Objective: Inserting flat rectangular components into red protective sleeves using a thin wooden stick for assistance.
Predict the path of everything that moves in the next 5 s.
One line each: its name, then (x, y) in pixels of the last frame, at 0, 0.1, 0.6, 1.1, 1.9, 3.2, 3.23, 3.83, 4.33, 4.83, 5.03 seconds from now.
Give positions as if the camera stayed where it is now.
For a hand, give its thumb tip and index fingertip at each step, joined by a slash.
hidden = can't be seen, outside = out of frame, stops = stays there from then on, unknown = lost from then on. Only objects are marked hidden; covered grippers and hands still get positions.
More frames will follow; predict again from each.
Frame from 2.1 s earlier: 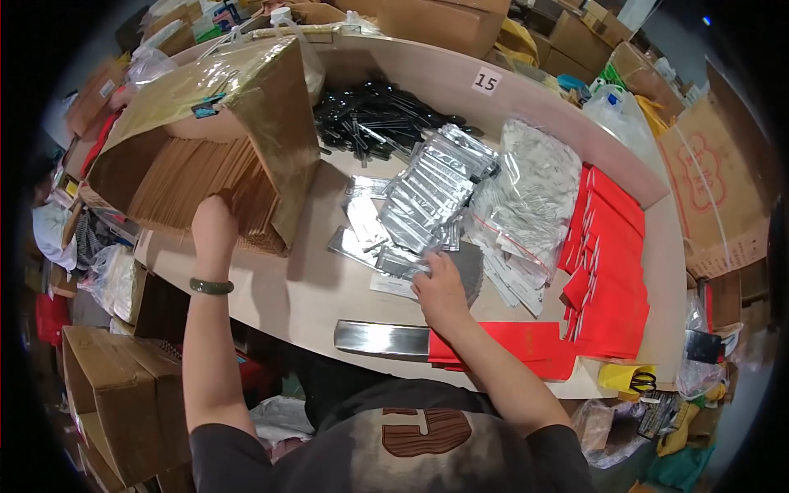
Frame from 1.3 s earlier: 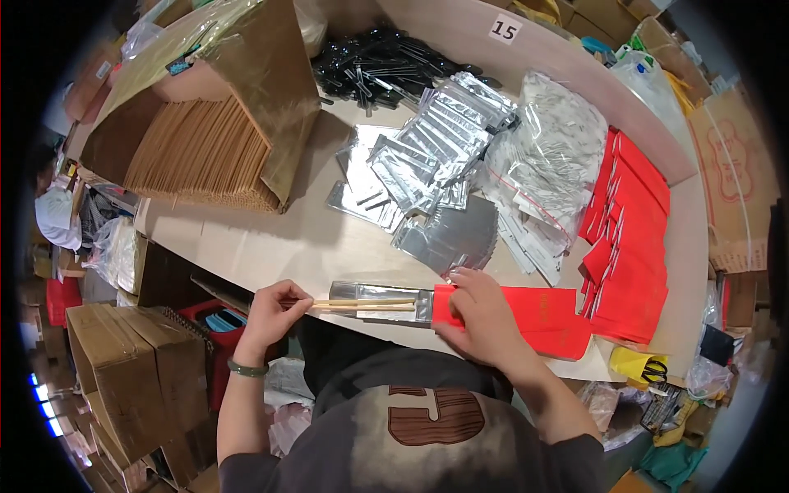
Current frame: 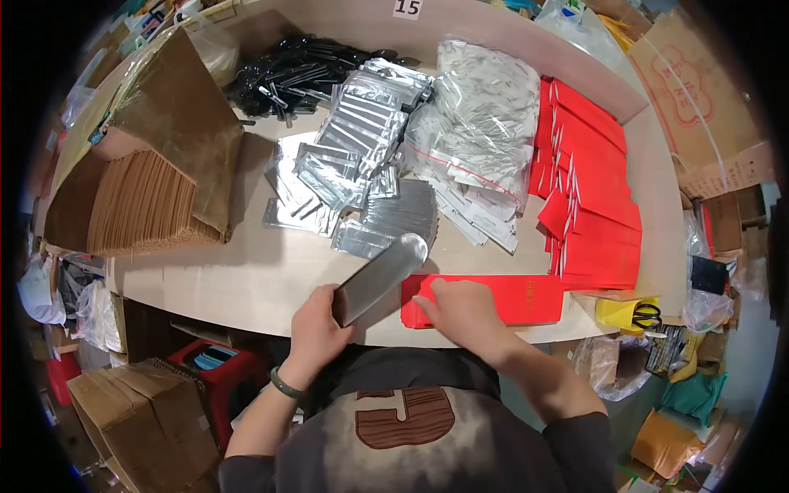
curved metal scoop: (380, 280) (378, 296) (343, 314) (343, 314) (343, 314) (378, 318) (373, 321) (340, 312) stops
red paper sleeve: (496, 299) (492, 298) (469, 307) (469, 307) (441, 315) hidden hidden hidden hidden hidden hidden
red paper sleeve: hidden hidden hidden hidden hidden (501, 300) (499, 297) (458, 303) stops
pair of wooden chopsticks: hidden hidden hidden hidden hidden hidden hidden hidden hidden (239, 248) (275, 263)
silver foil packet: hidden hidden hidden (331, 180) (362, 304) hidden hidden hidden hidden hidden hidden
silver foil packet: hidden hidden hidden hidden hidden hidden hidden (374, 248) (374, 248) (368, 240) (359, 239)
small white paper packet: hidden hidden hidden hidden hidden hidden hidden (489, 233) (441, 209) (370, 268) (363, 283)
left hand: (354, 322)/(344, 295) (344, 331)/(339, 298) (292, 284)/(279, 250) (204, 215)/(205, 212) (345, 315)/(340, 304) (342, 342)/(343, 305) (337, 342)/(341, 304) (165, 214)/(157, 204) (161, 216)/(161, 205) (238, 310)/(237, 300) (260, 320)/(261, 314)
right hand: (420, 301)/(440, 301) (418, 299)/(432, 302) (493, 227)/(494, 223) (339, 210)/(336, 201) (392, 336)/(395, 315) (416, 307)/(429, 306) (411, 306)/(423, 304) (505, 240)/(507, 234) (462, 213)/(463, 205) (387, 264)/(387, 257) (374, 266)/(373, 256)

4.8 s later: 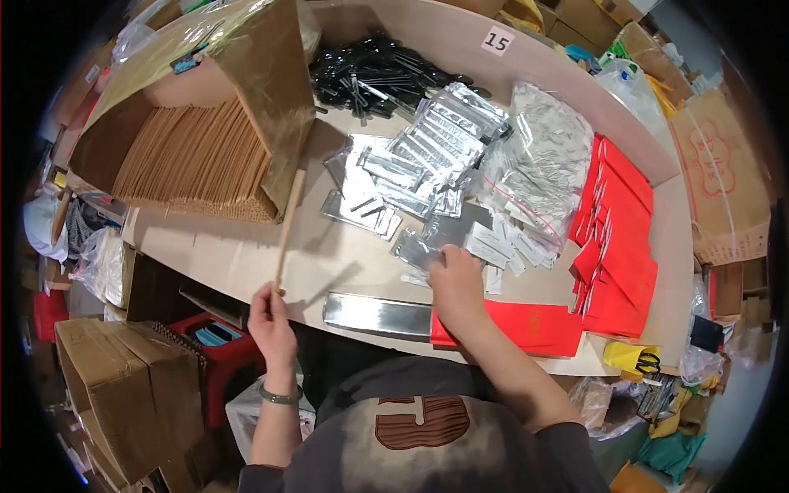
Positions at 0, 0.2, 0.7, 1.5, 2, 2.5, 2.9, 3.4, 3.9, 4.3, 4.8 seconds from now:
curved metal scoop: (378, 316) (378, 316) (378, 316) (462, 304) (509, 334) (452, 303) (419, 284) (402, 312) (367, 312) stops
red paper sleeve: (508, 327) (508, 327) (503, 322) (595, 276) hidden hidden hidden hidden hidden hidden hidden
red paper sleeve: hidden hidden hidden (504, 321) (504, 321) (504, 321) (528, 309) (501, 307) (509, 315) stops
pair of wooden chopsticks: (288, 230) (324, 254) (387, 313) hidden hidden hidden hidden hidden hidden hidden hidden
pair of wooden chopsticks: hidden hidden hidden hidden hidden hidden hidden hidden hidden (211, 137) (309, 235)
silver foil packet: (419, 251) (415, 249) (388, 318) hidden hidden hidden hidden hidden hidden hidden hidden
silver foil packet: hidden hidden hidden hidden hidden hidden hidden hidden (418, 248) (414, 243) (347, 187)
small white paper packet: (415, 279) (407, 291) (382, 327) hidden hidden hidden hidden hidden hidden hidden hidden
pile of red sleeves: (616, 238) (616, 238) (616, 238) (616, 238) (615, 221) (618, 236) stops
left hand: (275, 293)/(274, 283) (296, 308)/(297, 302) (354, 316)/(351, 312) (415, 323)/(416, 298) (468, 347)/(482, 314) (418, 351)/(420, 318) (396, 332)/(385, 304) (385, 328)/(395, 289) (232, 181)/(231, 180) (201, 184)/(202, 181) (286, 290)/(287, 283)
right hand: (434, 278)/(437, 271) (428, 277)/(428, 268) (435, 338)/(442, 318) (565, 289)/(576, 263) (612, 281)/(626, 215) (545, 296)/(552, 261) (452, 319)/(474, 307) (422, 303)/(426, 299) (436, 263)/(437, 263) (431, 254)/(433, 252) (355, 214)/(348, 206)

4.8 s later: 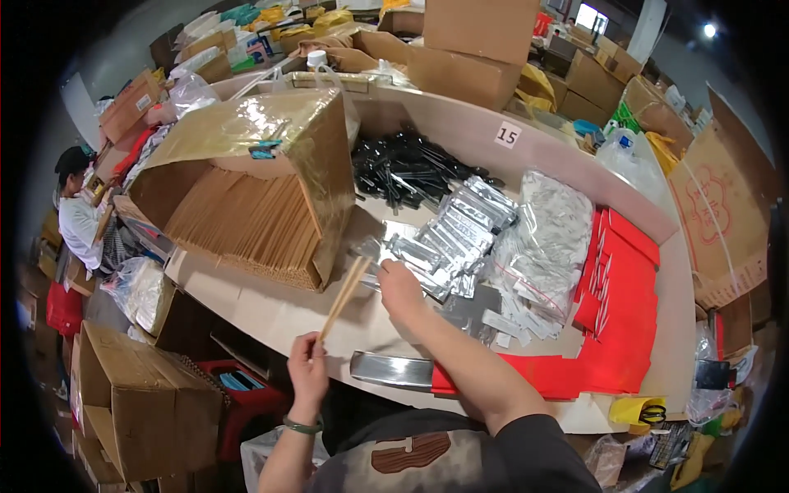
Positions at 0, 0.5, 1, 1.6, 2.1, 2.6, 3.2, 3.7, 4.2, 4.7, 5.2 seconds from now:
curved metal scoop: (392, 371) (392, 371) (392, 371) (493, 376) (443, 345) (436, 358) (391, 357) (391, 357) (391, 357) (423, 366) (505, 402)
red paper sleeve: (518, 375) (501, 367) (507, 361) hidden hidden hidden hidden hidden hidden hidden hidden
red paper sleeve: hidden hidden hidden (542, 363) (532, 373) (512, 369) (506, 371) (506, 371) (504, 379) (513, 378) hidden
pair of wooden chopsticks: (343, 299) (364, 367) hidden hidden hidden hidden hidden hidden hidden hidden hidden
pair of wooden chopsticks: hidden hidden hidden hidden hidden hidden hidden (257, 214) (407, 368) hidden hidden
silver foil packet: (377, 261) (390, 359) hidden hidden hidden hidden hidden hidden hidden hidden hidden
silver foil packet: hidden (438, 319) (438, 319) (438, 319) (438, 319) (438, 319) (423, 325) (386, 361) (407, 370) hidden hidden
left hand: (318, 344)/(319, 338) (321, 365)/(319, 366) (427, 380)/(424, 350) (457, 412)/(451, 390) (411, 381)/(404, 357) (405, 377)/(413, 336) (270, 233)/(273, 225) (260, 262)/(261, 252) (377, 368)/(383, 363) (405, 377)/(407, 351) (452, 419)/(459, 399)
right hand: (383, 285)/(378, 278) (427, 381)/(434, 363) (430, 382)/(433, 361) (487, 383)/(485, 360) (471, 376)/(489, 374) (453, 351)/(457, 346) (428, 335)/(430, 330) (403, 368)/(394, 352) (432, 391)/(436, 372) (457, 386)/(458, 370) (471, 385)/(481, 368)

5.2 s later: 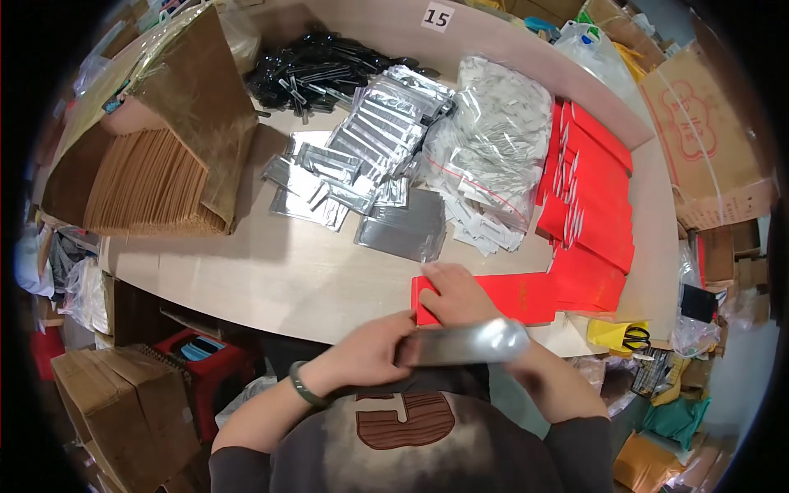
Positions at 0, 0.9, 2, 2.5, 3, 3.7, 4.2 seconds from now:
curved metal scoop: (462, 344) (337, 315) (337, 315) (337, 315) (347, 301) (452, 336) (381, 293)
red paper sleeve: (496, 297) (496, 297) (496, 297) (470, 307) (471, 310) hidden hidden
pair of wooden chopsticks: hidden hidden (143, 225) (325, 309) hidden hidden hidden
silver foil packet: hidden (328, 210) (400, 237) (336, 313) hidden hidden hidden
left hand: (405, 362)/(409, 337) (337, 227)/(321, 195) (172, 280)/(178, 271) (280, 322)/(276, 319) (367, 328)/(351, 279) (419, 373)/(420, 337) (354, 326)/(347, 287)
right hand: (421, 319)/(431, 296) (494, 244)/(500, 234) (419, 273)/(418, 259) (390, 337)/(391, 313) (393, 322)/(381, 299) (443, 324)/(447, 294) (416, 303)/(431, 303)

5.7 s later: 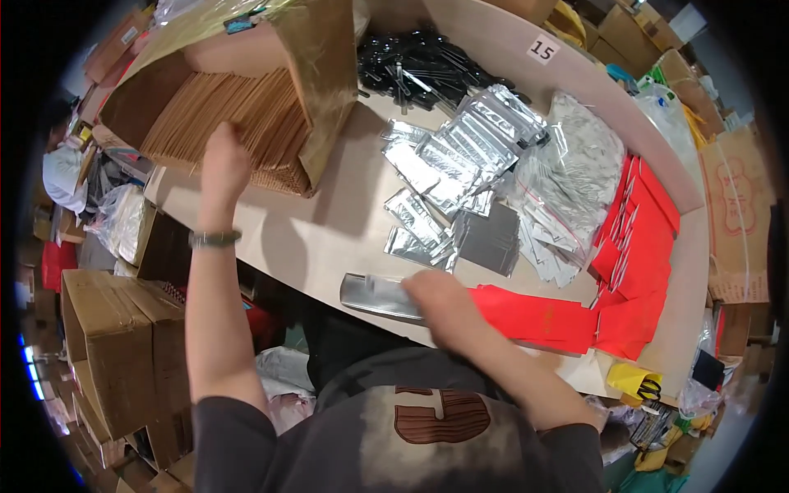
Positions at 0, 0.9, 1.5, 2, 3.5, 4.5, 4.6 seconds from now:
curved metal scoop: (380, 297) (380, 297) (518, 362) (421, 314) (399, 298) (514, 337) (508, 356)
red paper sleeve: hidden hidden (547, 322) (522, 310) (526, 320) hidden hidden
left hand: (241, 152)/(239, 151) (431, 325)/(436, 275) (459, 370)/(474, 344) (400, 331)/(420, 293) (337, 288)/(339, 282) (464, 364)/(473, 333) (455, 367)/(462, 341)
right hand: (423, 296)/(415, 283) (441, 323)/(443, 296) (468, 333)/(485, 306) (446, 311)/(457, 314) (445, 331)/(456, 315) (491, 344)/(498, 309) (477, 340)/(485, 310)

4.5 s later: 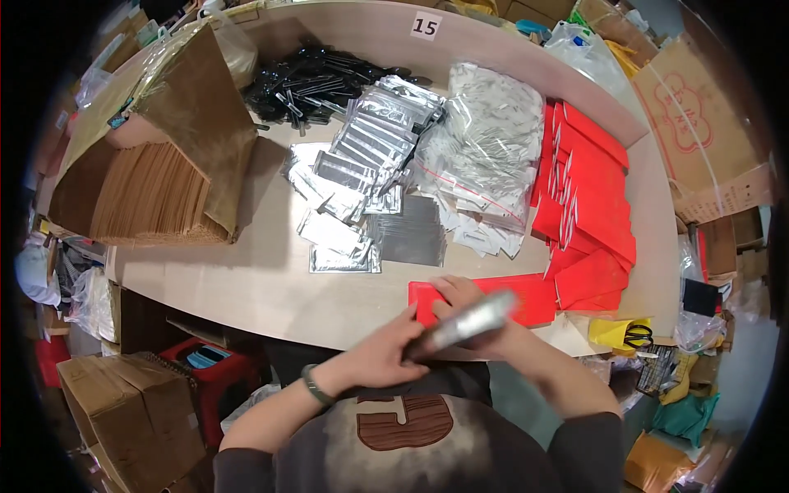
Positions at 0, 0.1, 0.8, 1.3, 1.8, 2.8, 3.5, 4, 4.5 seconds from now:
curved metal scoop: (461, 325) (462, 344) (348, 319) (323, 325) (323, 325) (323, 325) (352, 262) (399, 306) (376, 315)
red paper sleeve: (503, 292) (503, 292) (503, 292) (503, 292) (503, 292) (451, 308) (537, 266) hidden hidden
silver foil packet: hidden hidden hidden hidden (303, 188) (337, 318) hidden hidden hidden
left hand: (417, 364)/(417, 332) (410, 369)/(411, 342) (337, 336)/(334, 289) (178, 226)/(174, 219) (183, 210)/(180, 200) (284, 334)/(280, 332) (307, 285)/(299, 269) (382, 346)/(371, 332) (345, 342)/(345, 303)
right hand: (442, 337)/(439, 300) (426, 336)/(427, 305) (448, 257)/(454, 249) (317, 202)/(323, 200) (312, 205)/(312, 203) (390, 339)/(390, 313) (406, 259)/(417, 253) (413, 324)/(432, 307) (415, 307)/(425, 307)

